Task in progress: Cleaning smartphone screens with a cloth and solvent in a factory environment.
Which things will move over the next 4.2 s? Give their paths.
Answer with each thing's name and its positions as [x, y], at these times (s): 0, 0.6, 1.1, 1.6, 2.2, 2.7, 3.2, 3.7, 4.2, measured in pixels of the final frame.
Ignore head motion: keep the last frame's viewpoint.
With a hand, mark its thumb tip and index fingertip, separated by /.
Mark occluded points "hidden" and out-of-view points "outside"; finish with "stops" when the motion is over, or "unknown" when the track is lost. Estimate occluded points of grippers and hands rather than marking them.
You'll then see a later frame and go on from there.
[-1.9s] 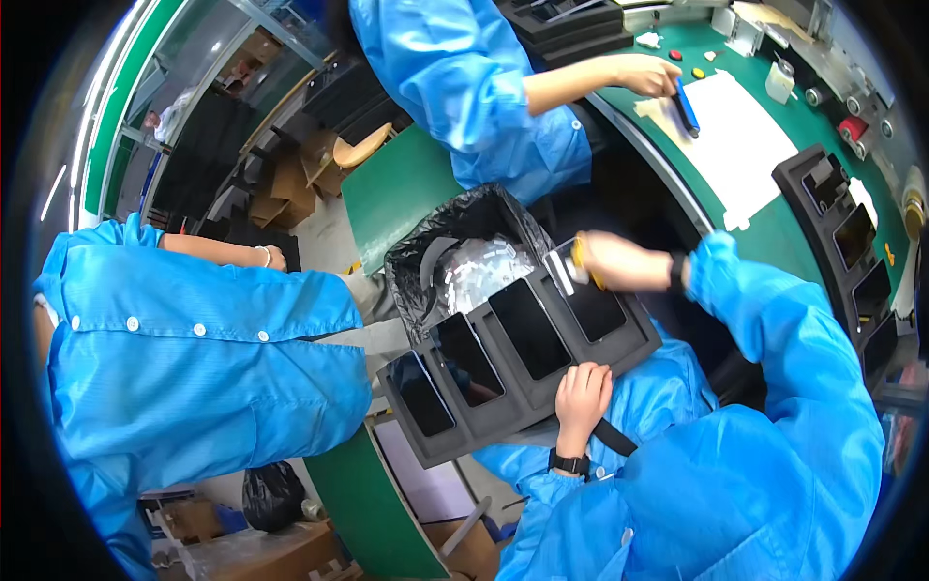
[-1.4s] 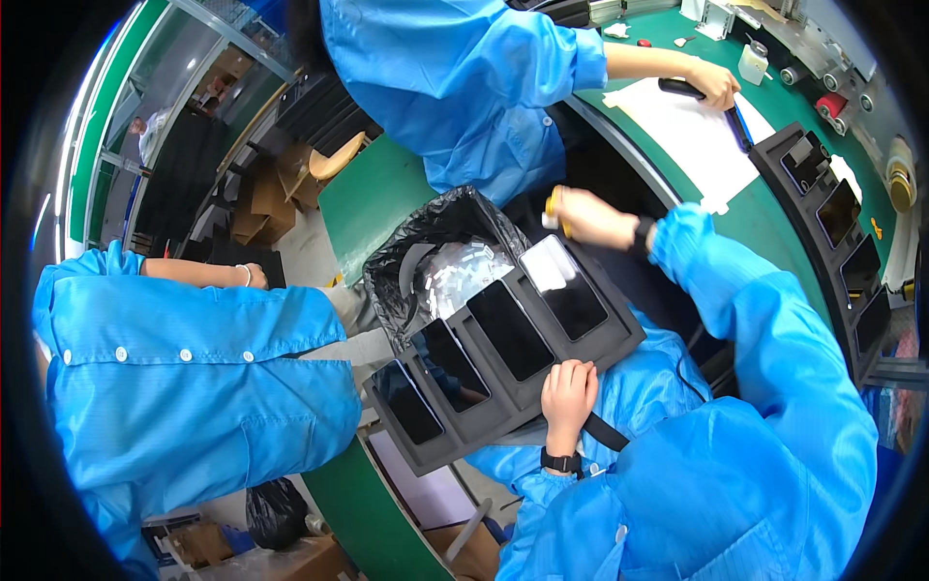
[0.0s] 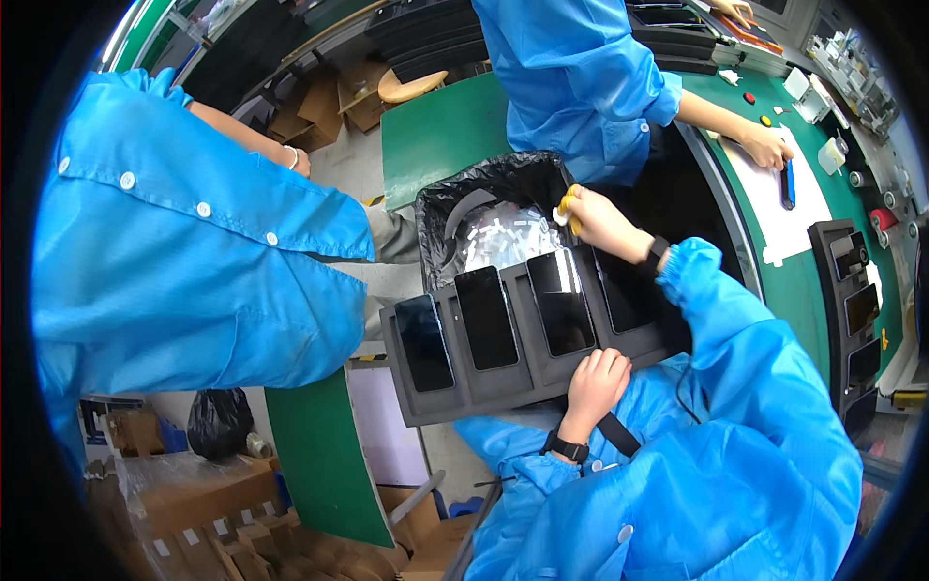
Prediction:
yellow tool with white wiping cloth: [566, 212] [558, 310] [552, 318] [532, 359] [504, 254] [490, 366] [474, 300] [488, 356] [486, 260]
right hand: [571, 223]/[565, 214] [578, 316]/[566, 312] [572, 325]/[565, 320] [544, 368]/[532, 361] [517, 292]/[511, 284] [505, 367]/[499, 363] [495, 313]/[490, 308] [503, 350]/[498, 345] [504, 289]/[495, 284]

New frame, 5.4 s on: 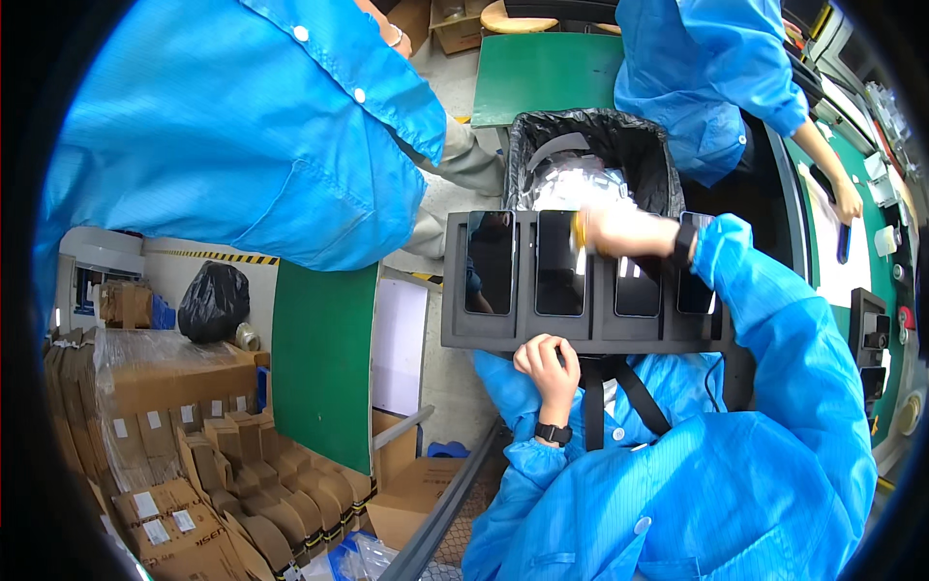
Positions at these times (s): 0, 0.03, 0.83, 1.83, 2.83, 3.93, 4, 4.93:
yellow tool with white wiping cloth: [579, 229] [577, 211] [566, 291] [492, 253] [486, 313] [516, 192] [501, 229] [493, 228]
left hand: [562, 344]/[558, 343] [560, 345]/[556, 344] [565, 344]/[561, 344] [582, 347]/[576, 343] [586, 342]/[579, 338] [576, 342]/[570, 339] stops
right hand: [596, 266]/[588, 262] [593, 241]/[584, 237] [574, 292]/[572, 287] [502, 278]/[502, 274] [503, 302]/[502, 298] [528, 210]/[515, 204] [514, 244]/[501, 239] [498, 248]/[498, 244]

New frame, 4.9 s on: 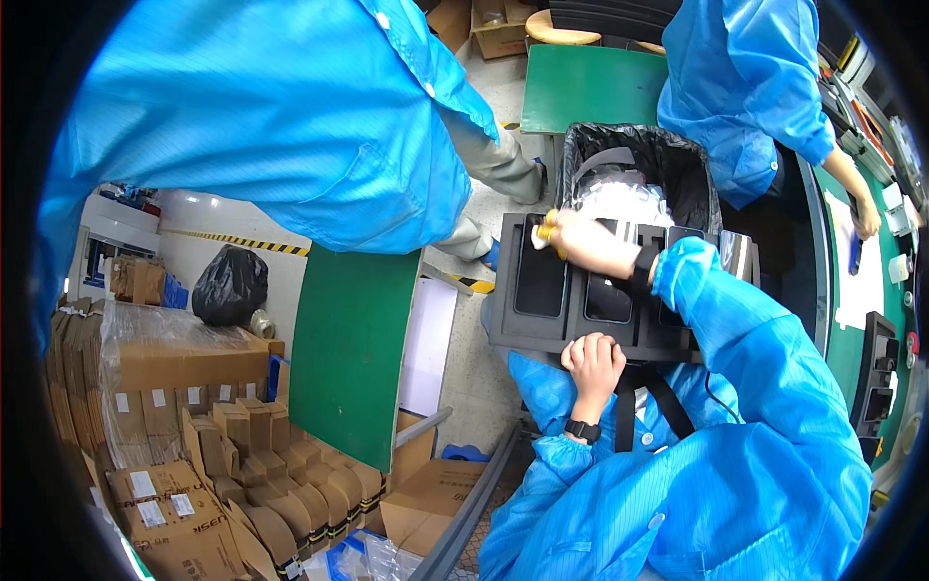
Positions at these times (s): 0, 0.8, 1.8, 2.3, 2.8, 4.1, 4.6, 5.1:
black foam tray with four phones: [636, 290] [636, 291] [643, 290] [641, 288] [634, 291] [867, 394] [863, 415] [895, 366]
yellow tool with white wiping cloth: [546, 229] [535, 316] [692, 267] [721, 299] [597, 324] [823, 515] [826, 518] [843, 365]
left hand: [617, 346]/[613, 343] [616, 347]/[610, 343] [609, 349]/[606, 344] [495, 328]/[480, 321] [481, 329]/[476, 324] [834, 268]/[833, 247] [859, 332]/[859, 326] [835, 347]/[836, 327]
right hand: [549, 250]/[548, 246] [549, 317]/[547, 310] [690, 284]/[680, 266] [718, 305]/[717, 291] [611, 333]/[605, 328] [823, 512]/[826, 507] [827, 512]/[835, 511] [831, 352]/[831, 343]

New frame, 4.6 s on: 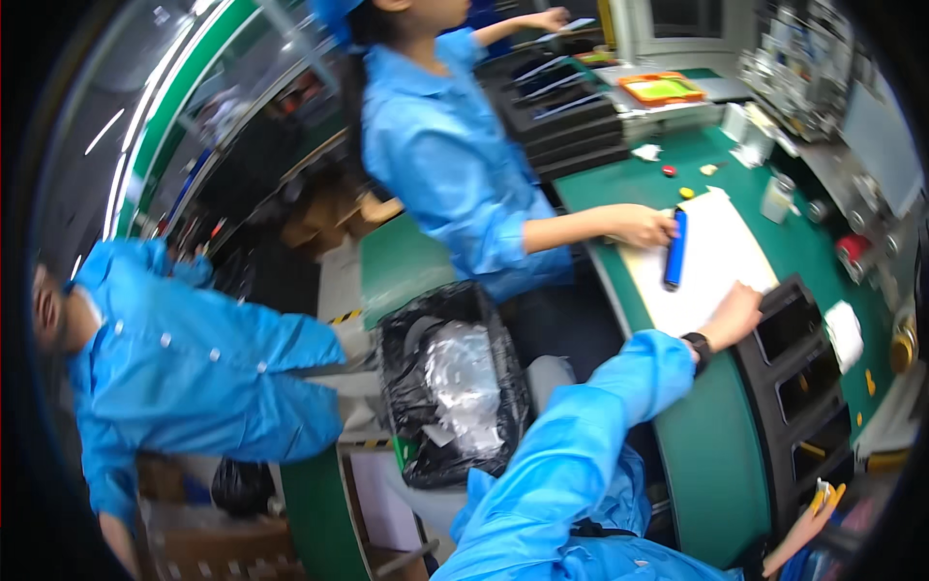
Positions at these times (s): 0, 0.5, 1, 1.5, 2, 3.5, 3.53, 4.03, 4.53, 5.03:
black foam tray with four phones: [795, 399] [764, 365] stops
yellow tool with white wiping cloth: [826, 497] [682, 413] [588, 440] [617, 414] [712, 411] [727, 405] [725, 405] [733, 396] [741, 383] [598, 345]
left hand: [752, 314]/[750, 306] [631, 420]/[629, 397] [554, 452]/[547, 444] [506, 454]/[508, 439] [403, 484]/[406, 479] [341, 571]/[346, 569] [339, 572]/[344, 569] outside outside outside
right hand: [821, 492]/[836, 481] [653, 411]/[653, 400] [576, 447]/[578, 437] [598, 412]/[601, 400] [698, 409]/[710, 412] [703, 431]/[720, 423] [702, 430]/[720, 422] [710, 409]/[727, 403] [717, 409]/[733, 410] [576, 443]/[601, 441]

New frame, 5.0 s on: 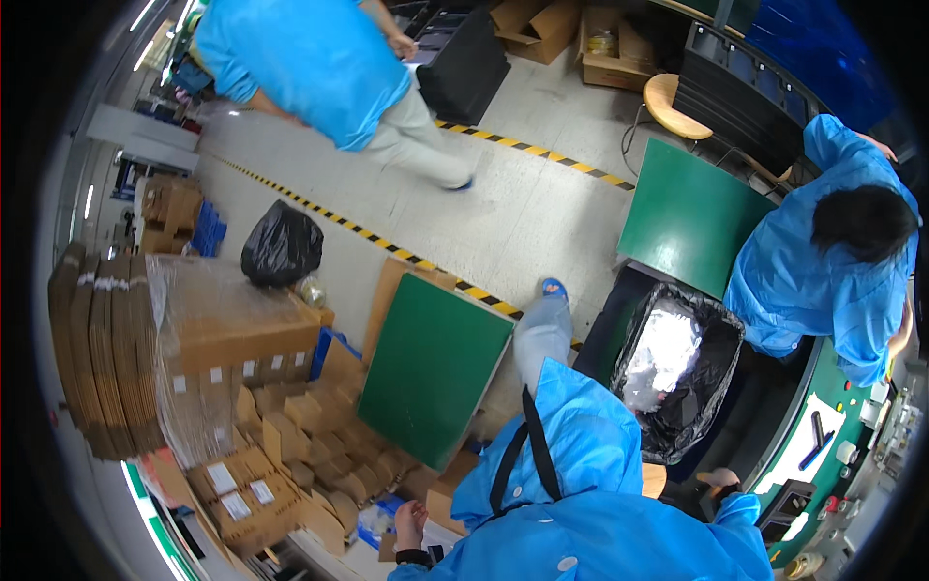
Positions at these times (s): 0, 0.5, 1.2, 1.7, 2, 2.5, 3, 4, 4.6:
yellow tool with white wiping cloth: [743, 426] [717, 319] [552, 115] hidden hidden hidden hidden hidden hidden
left hand: [412, 501]/[414, 499] [440, 308]/[450, 313] [329, 207]/[334, 209] [144, 69]/[148, 66] [140, 86]/[139, 84] [141, 126]/[139, 125] [170, 108]/[173, 105] [196, 100]/[197, 99] [189, 107]/[190, 107]
right hand: [700, 479]/[706, 484] [710, 321]/[712, 326] [549, 118]/[551, 125] [253, 52]/[260, 45] [278, 66]/[285, 61] [237, 112]/[242, 109] [286, 81]/[290, 82] [259, 80]/[260, 82] [239, 98]/[241, 100]

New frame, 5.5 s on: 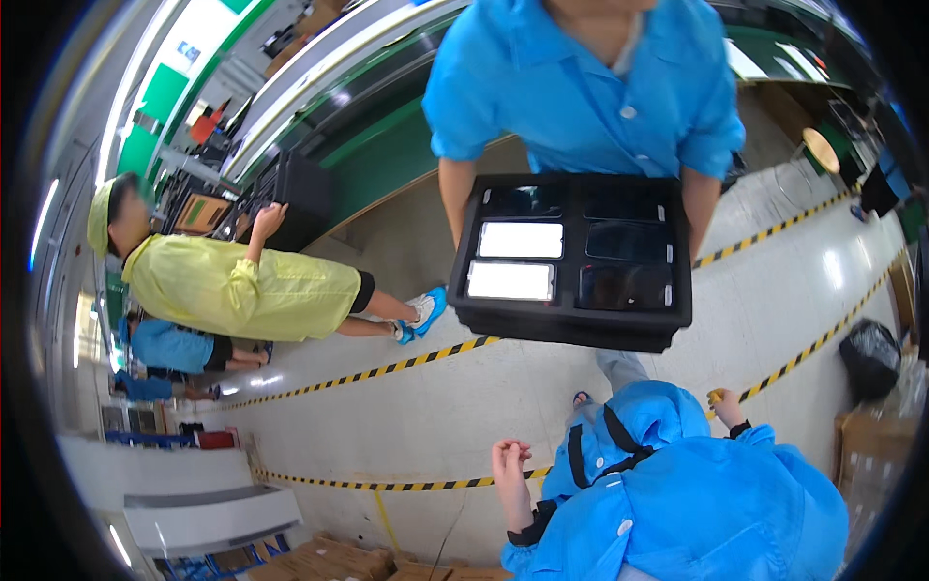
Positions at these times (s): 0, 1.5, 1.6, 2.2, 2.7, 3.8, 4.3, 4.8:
yellow tool with white wiping cloth: [714, 398] [794, 468] [796, 466] [851, 414] [913, 318] hidden hidden hidden
left hand: [512, 444]/[516, 443] [839, 344]/[834, 345] [842, 342]/[837, 343] [895, 301]/[891, 301] [904, 253]/[906, 255] unknown
right hand: [712, 398]/[708, 397] [792, 468]/[793, 465] [794, 466]/[795, 463] [854, 407]/[850, 408] [913, 314]/[911, 315] unknown

